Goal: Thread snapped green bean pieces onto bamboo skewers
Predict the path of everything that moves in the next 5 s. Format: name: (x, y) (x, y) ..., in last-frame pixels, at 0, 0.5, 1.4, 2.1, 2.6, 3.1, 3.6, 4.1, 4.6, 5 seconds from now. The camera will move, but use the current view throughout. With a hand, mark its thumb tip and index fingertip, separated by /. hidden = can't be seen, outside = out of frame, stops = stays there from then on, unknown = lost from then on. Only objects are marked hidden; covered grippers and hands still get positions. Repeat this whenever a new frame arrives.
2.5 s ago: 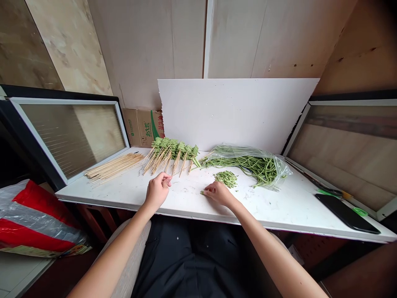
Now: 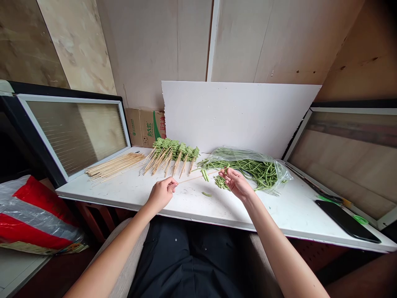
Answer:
short green bean piece: (226, 171) (226, 171) (224, 171) (213, 176) (210, 174) (205, 173) (203, 172) (206, 174) stops
short green bean piece: (207, 195) (207, 195) (207, 195) (207, 195) (207, 195) (207, 195) (210, 190) (230, 170) (226, 170) (225, 170)
right hand: (227, 170)/(227, 172) (227, 169)/(226, 170) (225, 168)/(225, 169) (214, 174)/(215, 178) (205, 179)/(208, 181) (203, 192)/(203, 182) (210, 190)/(209, 191) (229, 169)/(227, 168) (227, 169)/(224, 168) (226, 169)/(223, 168)

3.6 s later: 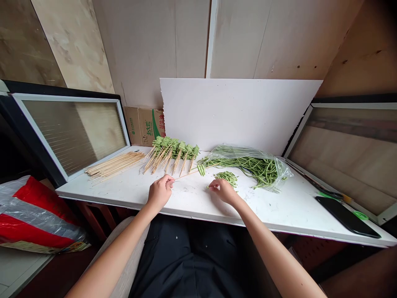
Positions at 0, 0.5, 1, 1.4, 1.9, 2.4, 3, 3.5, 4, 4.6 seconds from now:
short green bean piece: (210, 188) (229, 167) (225, 167) (224, 168) (224, 168) (222, 169) (220, 170) (220, 171) (219, 172) (209, 172)
right hand: (210, 188)/(209, 189) (229, 167)/(227, 165) (227, 167)/(224, 166) (226, 167)/(223, 166) (224, 167)/(222, 167) (223, 168)/(220, 168) (221, 170)/(218, 173) (220, 170)/(218, 172) (216, 173)/(215, 176) (207, 177)/(207, 179)

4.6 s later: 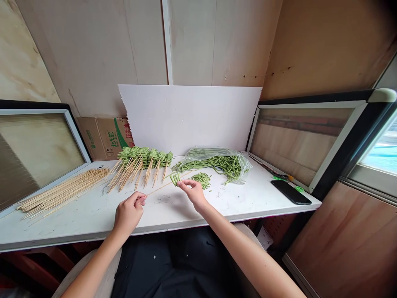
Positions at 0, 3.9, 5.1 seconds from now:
bamboo skewer with bean pieces: (164, 186) hidden (134, 203)
short green bean piece: (176, 180) hidden (152, 197)
short green bean piece: (178, 178) hidden (154, 196)
right hand: (178, 183)/(179, 185) (223, 154)/(218, 154) (154, 128)/(160, 132)

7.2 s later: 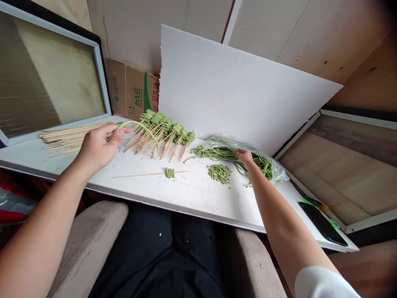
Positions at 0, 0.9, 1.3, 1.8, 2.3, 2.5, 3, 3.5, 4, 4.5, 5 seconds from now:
long green bean: (132, 123) (144, 137) (155, 165) (151, 171) (143, 176) (142, 177) (142, 173) (139, 171) (140, 169) (140, 171) (138, 174)
short green bean piece: hidden hidden hidden hidden hidden hidden (195, 176) (194, 179) (194, 181) (194, 184) (194, 186)
left hand: (124, 131)/(128, 131) (142, 140)/(146, 140) (152, 168)/(152, 163) (188, 170)/(188, 171) (189, 171)/(189, 172) (190, 172)/(190, 173) (187, 173)/(188, 178) (180, 164)/(185, 162) (184, 175)/(188, 161) (184, 174)/(187, 174) (186, 177)/(186, 184)

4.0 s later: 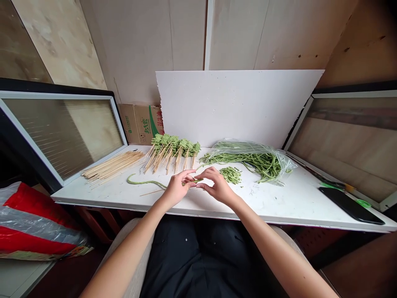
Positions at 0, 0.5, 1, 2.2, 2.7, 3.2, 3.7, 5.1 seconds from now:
long green bean: (160, 185) (160, 186) (159, 189) (159, 190) (160, 190) (160, 191) (156, 187) (139, 191)
left hand: (196, 183)/(196, 170) (196, 182)/(198, 181) (198, 184)/(199, 190) (195, 181)/(198, 180) (197, 183)/(199, 189) (198, 182)/(200, 182) (186, 179)/(192, 181) (172, 184)/(168, 187)
right hand: (197, 186)/(195, 177) (198, 184)/(196, 181) (204, 181)/(197, 182) (203, 179)/(197, 178) (205, 180)/(198, 182) (202, 178)/(200, 180) (207, 174)/(205, 176) (203, 186)/(201, 186)

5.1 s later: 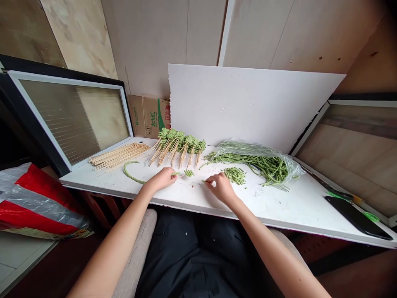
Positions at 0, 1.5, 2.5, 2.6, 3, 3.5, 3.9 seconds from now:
long green bean: (144, 182) (135, 180) (155, 180) (158, 179) (163, 181) (166, 180) (167, 178)
small green bean scrap: (204, 181) (234, 167) hidden hidden hidden hidden hidden
left hand: (177, 178)/(172, 181) (170, 172)/(167, 175) (192, 177)/(198, 176) (196, 178)/(201, 179) (199, 179)/(199, 179) (203, 181)/(202, 183) (201, 183)/(201, 186)
right hand: (207, 183)/(205, 183) (233, 166)/(233, 167) (204, 181)/(203, 172) (200, 183)/(200, 174) (205, 179)/(202, 175) (206, 180)/(201, 180) (204, 180)/(202, 183)

